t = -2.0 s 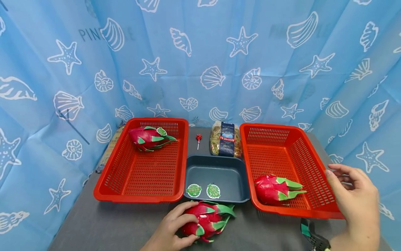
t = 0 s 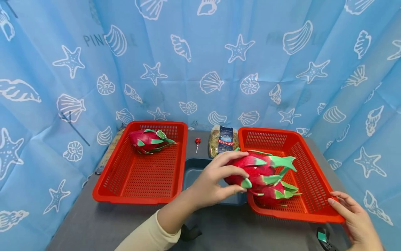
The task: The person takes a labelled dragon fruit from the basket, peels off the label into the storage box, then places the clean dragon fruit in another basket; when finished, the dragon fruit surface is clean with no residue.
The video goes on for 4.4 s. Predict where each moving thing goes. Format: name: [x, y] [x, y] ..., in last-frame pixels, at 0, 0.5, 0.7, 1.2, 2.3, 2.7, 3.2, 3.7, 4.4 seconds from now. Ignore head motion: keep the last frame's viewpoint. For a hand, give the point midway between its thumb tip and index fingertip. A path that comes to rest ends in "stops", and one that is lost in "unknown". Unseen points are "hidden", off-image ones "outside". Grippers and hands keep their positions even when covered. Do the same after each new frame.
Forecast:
pink dragon fruit: [256, 172] [273, 152] [271, 153] [272, 171] [266, 169] stops
left hand: [250, 183] [272, 158] [273, 160] [272, 173] [239, 186] [166, 188] [101, 185] stops
right hand: [333, 196] [334, 196] [334, 197] [334, 196] [335, 197] [335, 196] [334, 196] [335, 193] [294, 163]

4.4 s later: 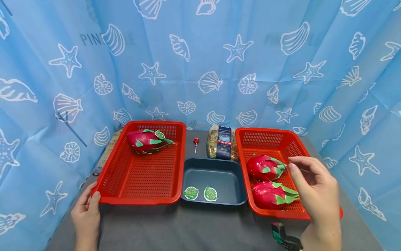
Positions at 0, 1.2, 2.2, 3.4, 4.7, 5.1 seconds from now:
pink dragon fruit: [147, 142] [147, 142] [142, 143] [167, 147] [197, 226] [197, 225]
left hand: [100, 186] [101, 183] [101, 183] [101, 182] [100, 183] [113, 186]
right hand: [292, 162] [160, 126] [148, 140] [179, 142] [204, 224] [203, 223]

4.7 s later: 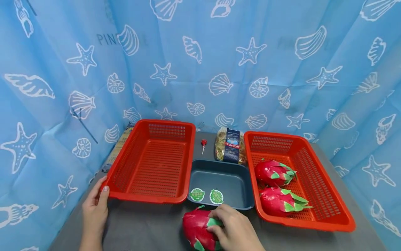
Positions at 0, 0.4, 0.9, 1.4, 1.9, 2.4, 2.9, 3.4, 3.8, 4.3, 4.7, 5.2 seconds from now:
round green label: hidden hidden hidden hidden [227, 229] [233, 219] [221, 183] [224, 186] [216, 178] [217, 178] stops
left hand: [110, 180] [122, 184] [203, 222] [214, 226] [216, 227] [211, 223] [205, 223] [204, 222] stops
right hand: [211, 227] [210, 226] [211, 225] [219, 217] [230, 222] [237, 213] [226, 181] [228, 183] [221, 176] [222, 177] [223, 179] [220, 177]

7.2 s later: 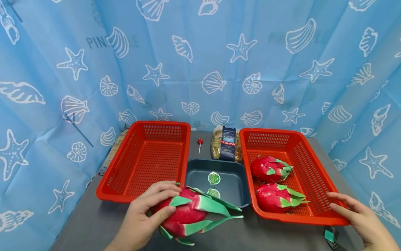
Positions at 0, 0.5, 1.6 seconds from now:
pink dragon fruit: [186, 213] [220, 141] hidden
left hand: [184, 199] [222, 125] unknown

